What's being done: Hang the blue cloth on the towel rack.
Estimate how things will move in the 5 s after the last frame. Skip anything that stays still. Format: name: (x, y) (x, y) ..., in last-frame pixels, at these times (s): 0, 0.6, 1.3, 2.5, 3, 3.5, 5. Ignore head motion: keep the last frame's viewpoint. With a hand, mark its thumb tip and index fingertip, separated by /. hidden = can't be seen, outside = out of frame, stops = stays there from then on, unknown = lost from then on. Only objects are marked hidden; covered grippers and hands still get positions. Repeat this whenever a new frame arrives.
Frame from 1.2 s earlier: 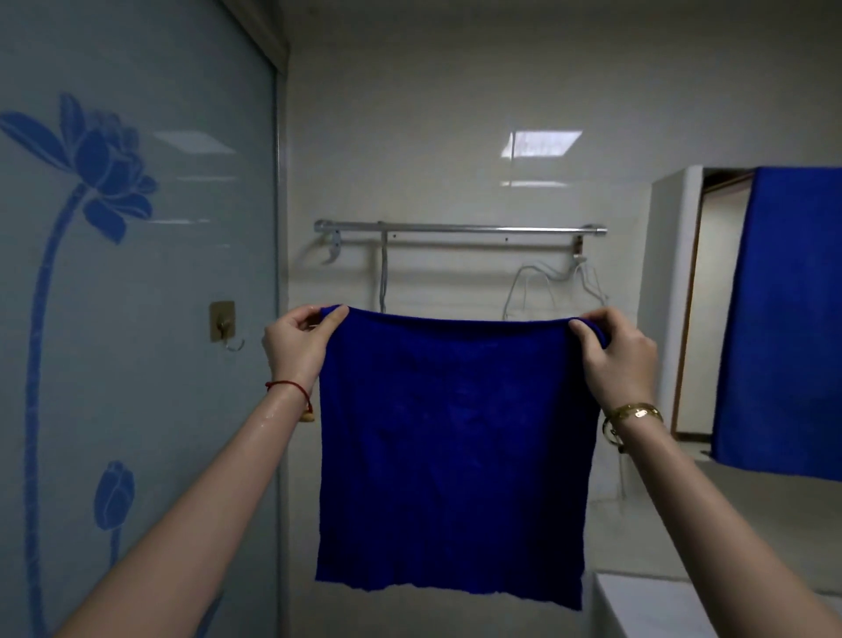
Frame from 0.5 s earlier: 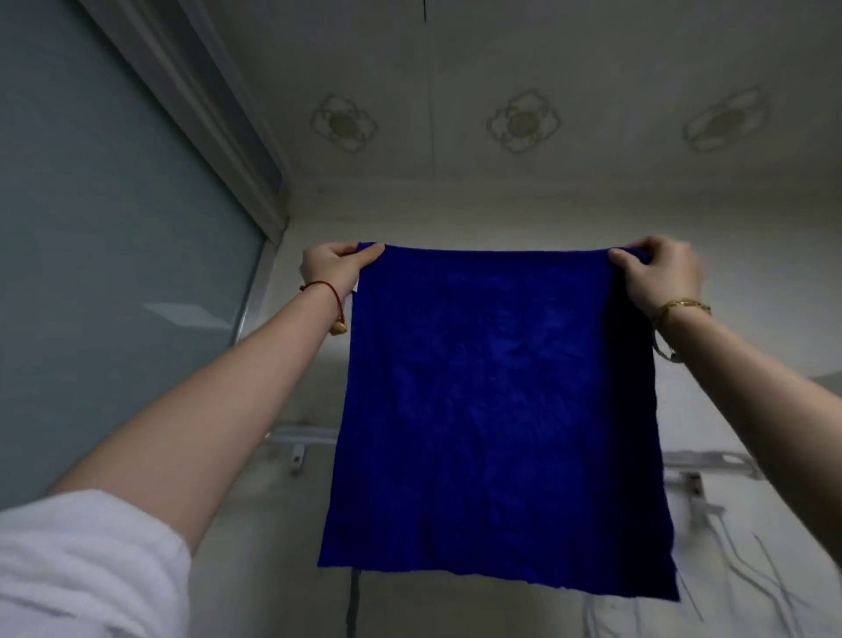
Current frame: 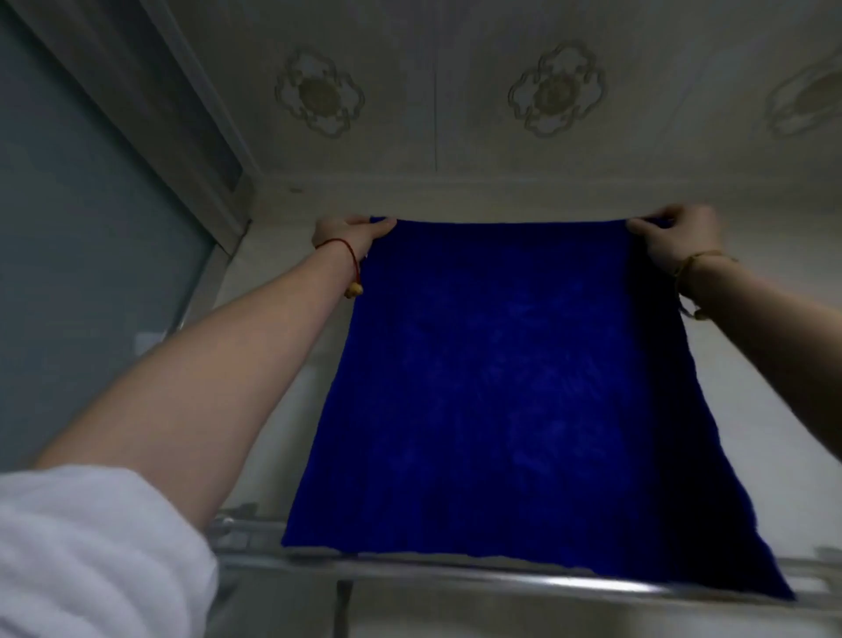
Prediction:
blue cloth: (526, 381) (537, 362) (567, 456) outside outside outside outside
left hand: (400, 219)/(376, 222) (385, 207)/(364, 210) (387, 241)/(355, 247) outside outside outside outside
right hand: (625, 219)/(635, 226) (642, 198)/(657, 202) (712, 221)/(724, 232) outside outside outside outside

